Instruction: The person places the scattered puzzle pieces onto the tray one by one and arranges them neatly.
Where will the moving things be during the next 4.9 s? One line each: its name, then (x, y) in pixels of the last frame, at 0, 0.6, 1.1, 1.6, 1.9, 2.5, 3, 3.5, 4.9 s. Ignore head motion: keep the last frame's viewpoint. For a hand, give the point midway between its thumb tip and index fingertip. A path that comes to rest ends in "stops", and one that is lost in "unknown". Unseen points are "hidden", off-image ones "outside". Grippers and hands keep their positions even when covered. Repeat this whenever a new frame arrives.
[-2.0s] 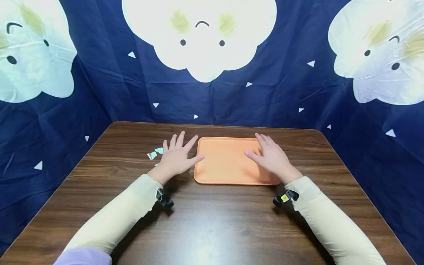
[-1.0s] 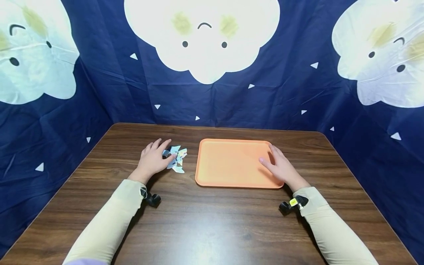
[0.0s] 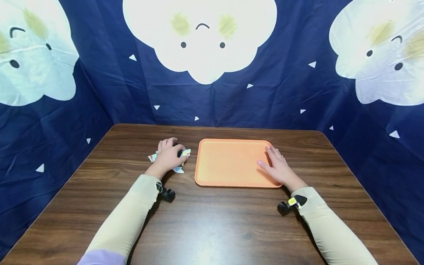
pale blue puzzle piece with yellow and multicolored print: (185, 154) (192, 150) (193, 147) (199, 145) (205, 145) (216, 149) (218, 153) stops
left hand: (180, 154) (185, 150) (186, 146) (194, 144) (199, 144) (210, 148) (212, 153) (212, 153) (172, 148)

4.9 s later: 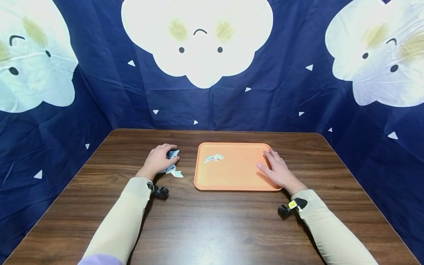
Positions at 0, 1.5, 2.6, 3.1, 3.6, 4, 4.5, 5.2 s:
wide light blue puzzle piece with a dark dot: (174, 155) (180, 154) (181, 155) (184, 152) (195, 151) (205, 148) (215, 149) (227, 154)
left hand: (171, 152) (175, 154) (174, 157) (176, 155) (188, 153) (198, 150) (209, 151) (221, 156)
right hand: (256, 159) (257, 159) (257, 158) (257, 158) (264, 162) unknown

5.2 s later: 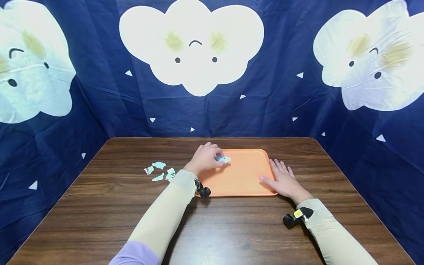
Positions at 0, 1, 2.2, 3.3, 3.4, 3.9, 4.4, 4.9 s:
left hand: (218, 162) (224, 165) (211, 157) (163, 158) (161, 159) (156, 164) stops

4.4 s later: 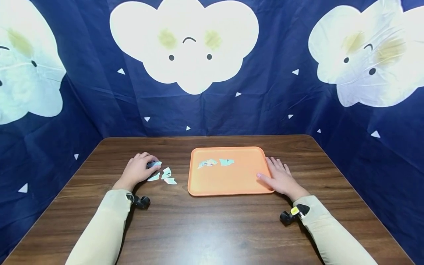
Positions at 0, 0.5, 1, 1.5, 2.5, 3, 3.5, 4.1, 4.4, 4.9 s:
plain light blue puzzle piece: (155, 164) (156, 164) (156, 162) (162, 160) (185, 153) (200, 151) (215, 151) (229, 151) (234, 153) (243, 157)
left hand: (152, 164) (152, 165) (150, 163) (157, 160) (181, 155) (196, 152) (211, 152) (226, 152) (232, 154) (239, 157)

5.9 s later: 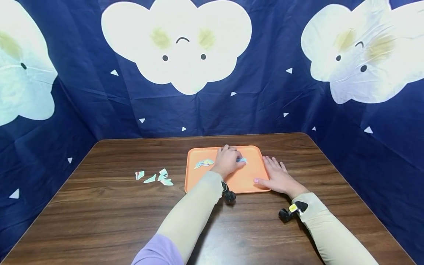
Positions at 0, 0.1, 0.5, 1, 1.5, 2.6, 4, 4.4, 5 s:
left hand: (239, 162) (239, 162) (238, 161) (230, 154) (206, 153) (164, 167) (154, 174) (154, 173) (158, 169)

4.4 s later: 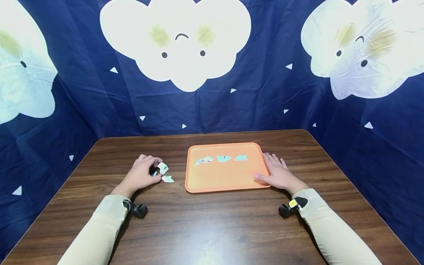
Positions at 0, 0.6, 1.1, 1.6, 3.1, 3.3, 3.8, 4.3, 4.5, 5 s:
pale blue puzzle piece with a black stripe: (162, 168) (167, 164) (175, 160) (186, 156) (230, 153) (236, 154) (246, 156) (252, 159) stops
left hand: (155, 170) (158, 167) (167, 163) (179, 158) (223, 154) (229, 155) (240, 158) (247, 160) stops

